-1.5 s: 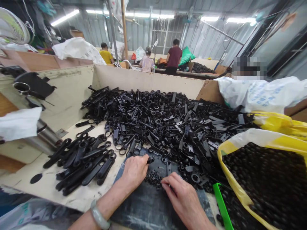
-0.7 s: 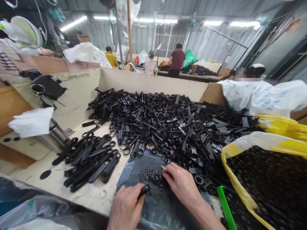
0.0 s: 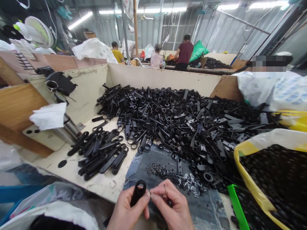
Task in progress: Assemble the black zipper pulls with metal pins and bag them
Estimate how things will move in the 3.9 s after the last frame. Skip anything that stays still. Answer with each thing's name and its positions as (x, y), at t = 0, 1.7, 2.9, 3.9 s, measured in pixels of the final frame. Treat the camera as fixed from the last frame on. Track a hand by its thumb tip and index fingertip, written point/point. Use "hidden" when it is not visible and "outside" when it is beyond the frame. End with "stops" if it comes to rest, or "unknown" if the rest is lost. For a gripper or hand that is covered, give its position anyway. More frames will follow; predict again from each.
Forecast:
black zipper pull with ring end: (137, 195) (147, 199) (156, 202) (158, 201)
thin metal pin: (166, 192) (181, 196) hidden hidden
left hand: (152, 190)/(149, 204) (161, 193)/(160, 204) (168, 195)/(165, 215) (166, 215)/(166, 195)
right hand: (152, 193)/(149, 197) (167, 201)/(164, 201) (173, 206)/(167, 202) (169, 201)/(163, 198)

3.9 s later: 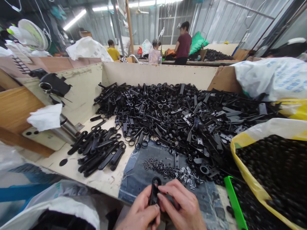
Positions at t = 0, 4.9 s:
right hand: (163, 193)/(158, 190) (173, 143)/(174, 143)

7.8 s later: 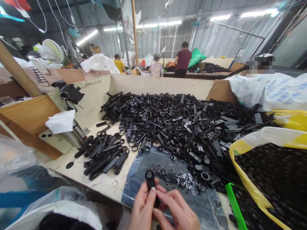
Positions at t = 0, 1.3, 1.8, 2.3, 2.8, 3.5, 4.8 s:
black zipper pull with ring end: (121, 160) (121, 160) (121, 162) (145, 195) (149, 193) (146, 194) (149, 193)
thin metal pin: hidden hidden hidden hidden (174, 150) (180, 159) (184, 176)
right hand: (160, 204)/(157, 191) (140, 188)/(137, 191) (125, 164)/(123, 166) (170, 186)/(167, 187) (178, 154)/(176, 156) (182, 162)/(181, 166) (179, 171)/(177, 174)

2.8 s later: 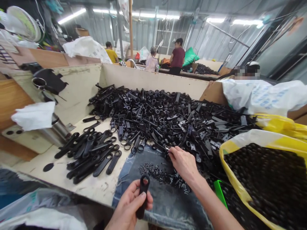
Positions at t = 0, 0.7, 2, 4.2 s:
black zipper pull with ring end: (142, 196) (140, 197) (143, 195) (125, 218)
thin metal pin: (167, 149) (174, 158) (178, 175) hidden
left hand: (148, 189)/(147, 183) (149, 187)/(149, 181) (146, 189)/(146, 174) (128, 200)/(134, 186)
right hand: (171, 153)/(170, 154) (176, 161)/(175, 164) (174, 170)/(171, 173) unknown

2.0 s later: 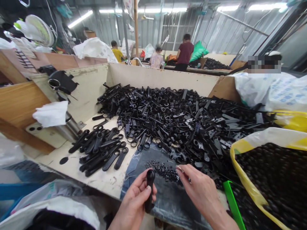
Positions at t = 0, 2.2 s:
black zipper pull with ring end: (149, 190) (131, 214)
left hand: (152, 184)/(152, 170) (135, 194)/(140, 181)

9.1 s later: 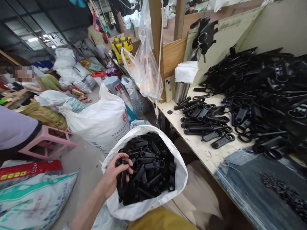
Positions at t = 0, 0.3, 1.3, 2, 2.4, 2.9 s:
black zipper pull with ring end: (121, 180) (127, 176) (124, 179) (132, 180) (120, 193) (122, 184)
black zipper pull with ring end: hidden hidden hidden (151, 164) (175, 167) (197, 159)
left hand: (130, 165)/(128, 158) (136, 181)/(136, 174) (129, 179)/(129, 178) (130, 185)/(137, 176) (129, 185)/(134, 173) (133, 182)/(132, 174)

